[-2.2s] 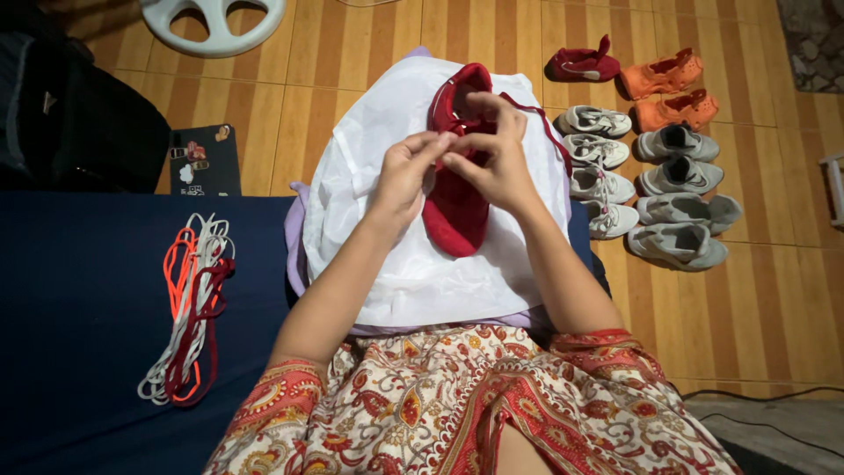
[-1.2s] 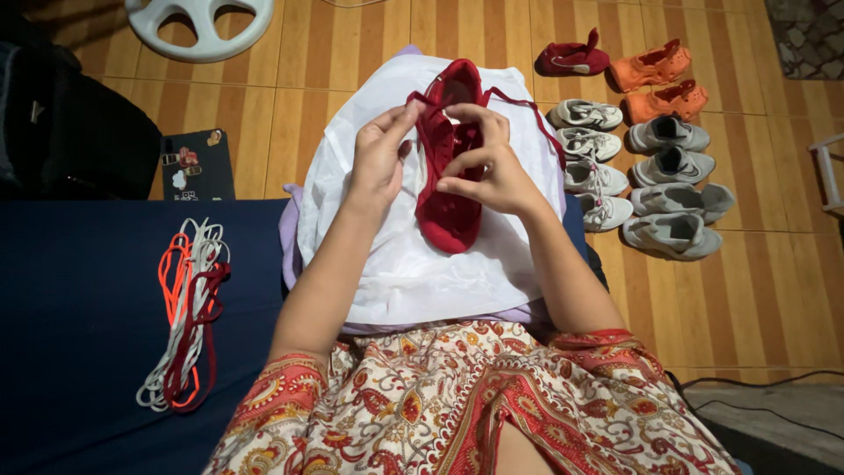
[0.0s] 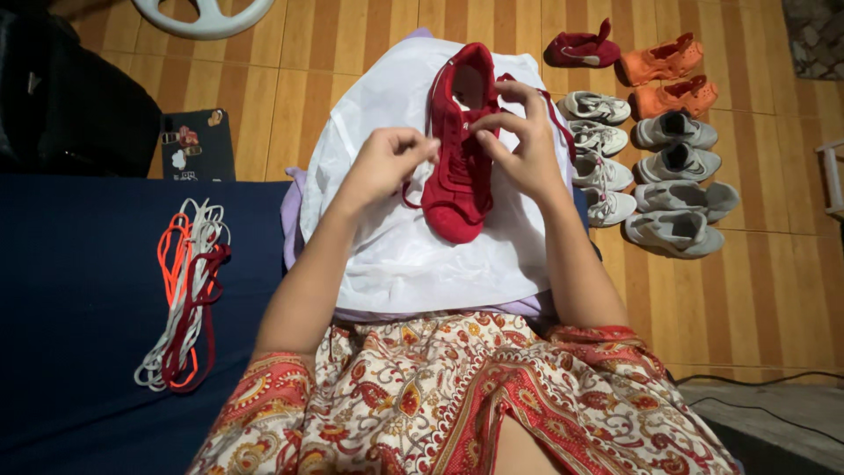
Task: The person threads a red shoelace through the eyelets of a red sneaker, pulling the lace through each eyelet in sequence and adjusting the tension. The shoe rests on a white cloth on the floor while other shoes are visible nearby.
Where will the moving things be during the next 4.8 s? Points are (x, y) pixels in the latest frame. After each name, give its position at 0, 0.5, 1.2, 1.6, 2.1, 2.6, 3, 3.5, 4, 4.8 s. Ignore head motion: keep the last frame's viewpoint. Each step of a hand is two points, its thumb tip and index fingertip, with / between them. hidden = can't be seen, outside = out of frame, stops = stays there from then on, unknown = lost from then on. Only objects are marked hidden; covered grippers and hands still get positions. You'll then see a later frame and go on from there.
red shoelace: (444, 157) (449, 158) (457, 152) (457, 147) (468, 140) (475, 132) (486, 120) (471, 132) (488, 123) (493, 118)
left hand: (433, 146)/(432, 161) (444, 154)/(441, 161) (452, 142)/(440, 145) (472, 111)/(471, 106) (480, 111)/(472, 105) (487, 101)/(477, 96) (486, 112)/(476, 104) (487, 85)/(481, 80) (476, 122)/(472, 113) (476, 125)/(472, 115)
right hand: (476, 144)/(472, 133) (466, 151)/(467, 137) (465, 148)/(470, 137) (478, 130)/(480, 120) (492, 108)/(497, 100) (485, 117)/(492, 109) (499, 97)/(503, 95) (477, 124)/(486, 117) (502, 92)/(501, 89) (504, 92)/(503, 83)

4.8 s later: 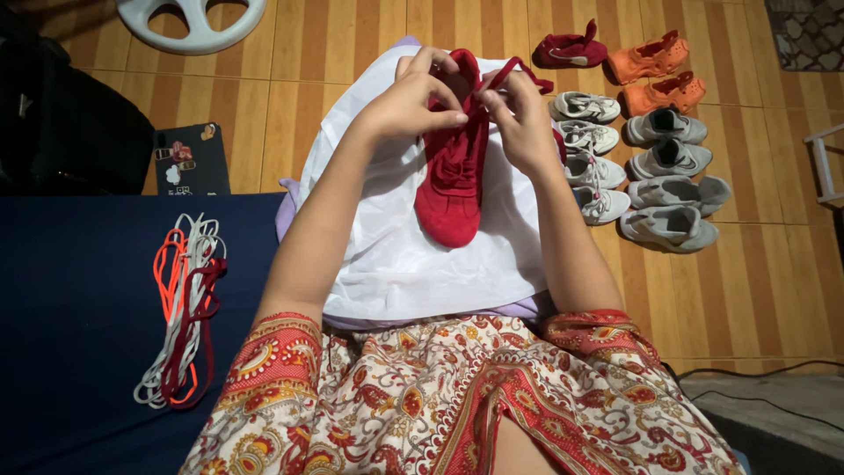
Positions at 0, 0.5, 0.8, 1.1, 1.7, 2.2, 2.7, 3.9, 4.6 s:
red shoelace: (475, 119) (462, 125) (460, 122) (470, 124) (458, 130) (460, 140) (477, 149) stops
left hand: (460, 126)/(455, 117) (467, 107)/(465, 101) (470, 89)/(463, 86) (465, 123)/(456, 113) (459, 105)/(445, 107) (464, 104)/(458, 87) (475, 93)/(465, 81) (464, 157)/(458, 144) (464, 151)/(467, 129)
right hand: (484, 93)/(484, 84) (461, 129)/(471, 120) (466, 117)/(477, 118) (477, 98)/(484, 100) (474, 137)/(462, 121) (467, 150)/(482, 138) (500, 148)/(508, 146) (498, 146)/(503, 146) (497, 146)/(501, 142)

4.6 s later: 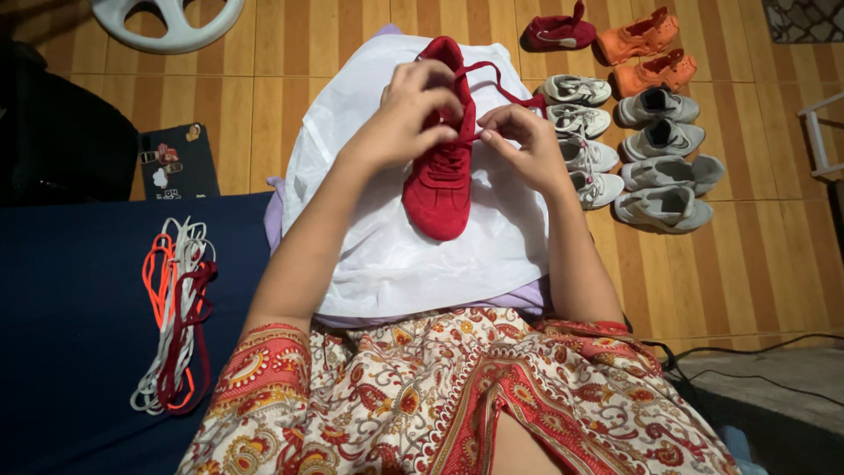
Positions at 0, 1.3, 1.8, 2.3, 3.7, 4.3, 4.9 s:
red sneaker: (440, 142) (442, 141) (442, 141) (438, 138) (441, 127) stops
red shoelace: (468, 140) (465, 135) (467, 145) (484, 132) (482, 135) (479, 126) (477, 126)
left hand: (451, 141)/(453, 118) (439, 142)/(444, 103) (447, 123)/(440, 117) (473, 144)/(468, 138) (468, 165)/(458, 155) (478, 138)/(469, 133) (472, 141)/(463, 140)
right hand: (485, 135)/(489, 130) (483, 131)/(479, 113) (481, 150)/(491, 145) (502, 136)/(511, 127) (480, 142)/(473, 146) (473, 148)/(474, 144) (482, 137)/(472, 137)

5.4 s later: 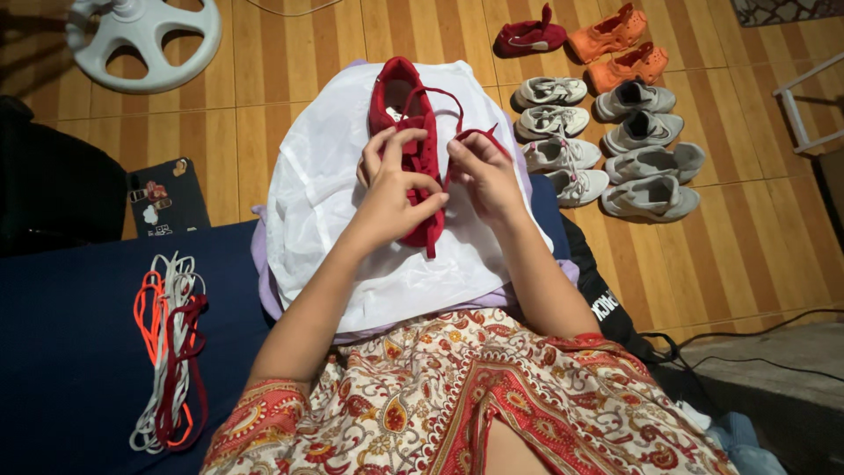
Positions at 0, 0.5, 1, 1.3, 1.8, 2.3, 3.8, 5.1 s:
red shoelace: (446, 174) (453, 182) (437, 155) (439, 167) (450, 177) (448, 169) (451, 178) (433, 178)
left hand: (443, 205)/(435, 202) (432, 222)/(423, 218) (434, 170)/(428, 168) (439, 183)/(435, 178) (442, 213)/(433, 208) (437, 196)/(430, 194) (451, 198)/(441, 186) (422, 155)/(416, 153)
right hand: (454, 145)/(458, 149) (480, 118)/(477, 123) (443, 171)/(433, 167) (452, 148)/(445, 144) (463, 130)/(466, 137) (483, 120)/(480, 121) (470, 130)/(466, 116) (435, 164)/(442, 159)

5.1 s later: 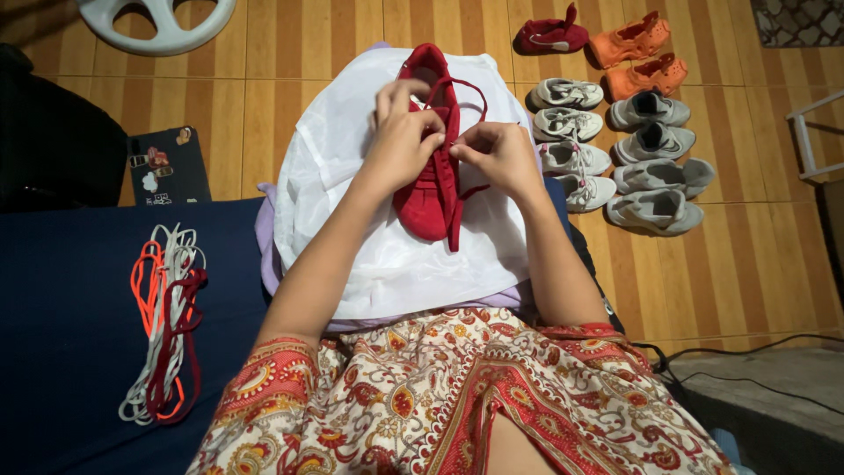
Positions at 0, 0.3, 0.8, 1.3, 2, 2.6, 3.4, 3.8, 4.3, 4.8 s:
red shoelace: (451, 165) (450, 165) (446, 150) (444, 151) (443, 143) (437, 137) (438, 128) (430, 127) (434, 121) (436, 116)
left hand: (443, 140)/(437, 138) (435, 125)/(431, 123) (420, 95)/(419, 93) (448, 128)/(433, 113) (436, 90)/(418, 92) (438, 81)/(424, 82) (448, 116)/(436, 106) (419, 74)/(413, 68) (435, 116)/(429, 98) (446, 134)/(439, 116)
right hand: (455, 151)/(462, 146) (458, 154)/(464, 148) (443, 128)/(438, 110) (440, 104)/(441, 95) (446, 119)/(450, 107) (449, 116)/(446, 102) (450, 85)/(448, 76) (451, 133)/(447, 122) (450, 109)/(444, 104) (450, 106)/(444, 94)

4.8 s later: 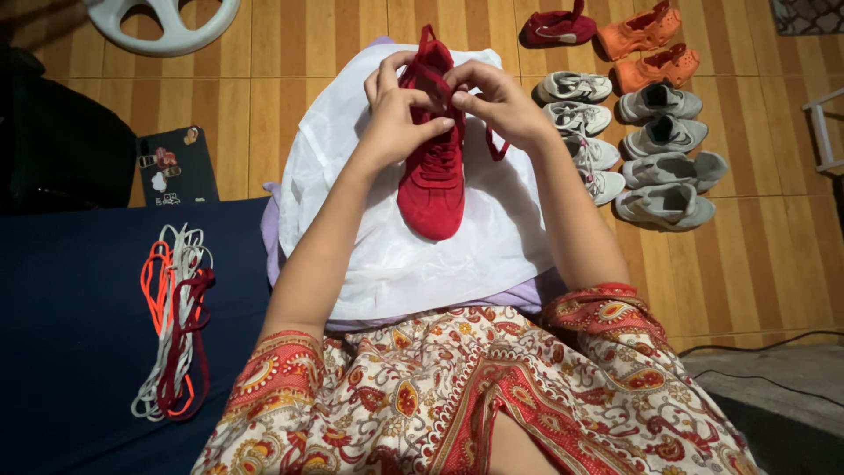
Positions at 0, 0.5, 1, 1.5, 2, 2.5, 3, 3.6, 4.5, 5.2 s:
red shoelace: (438, 112) (443, 126) (426, 132) (418, 117) (422, 121) (429, 130) (404, 156) (392, 153) (426, 158) (430, 142)
left hand: (448, 129)/(441, 111) (437, 107)/(433, 107) (403, 93)/(419, 88) (369, 86)/(380, 76) (410, 119)/(414, 108) (417, 135)/(432, 130) (369, 85)/(385, 90) (324, 40)/(342, 39) (421, 143)/(425, 156) (424, 145)/(417, 139)
right hand: (452, 101)/(446, 90) (462, 110)/(456, 104) (445, 145)/(445, 131) (445, 144)/(447, 128) (418, 151)/(421, 134) (423, 173)/(426, 160) (424, 214)/(428, 202) (432, 223)/(434, 213) (447, 136)/(444, 124) (435, 137)/(440, 129)

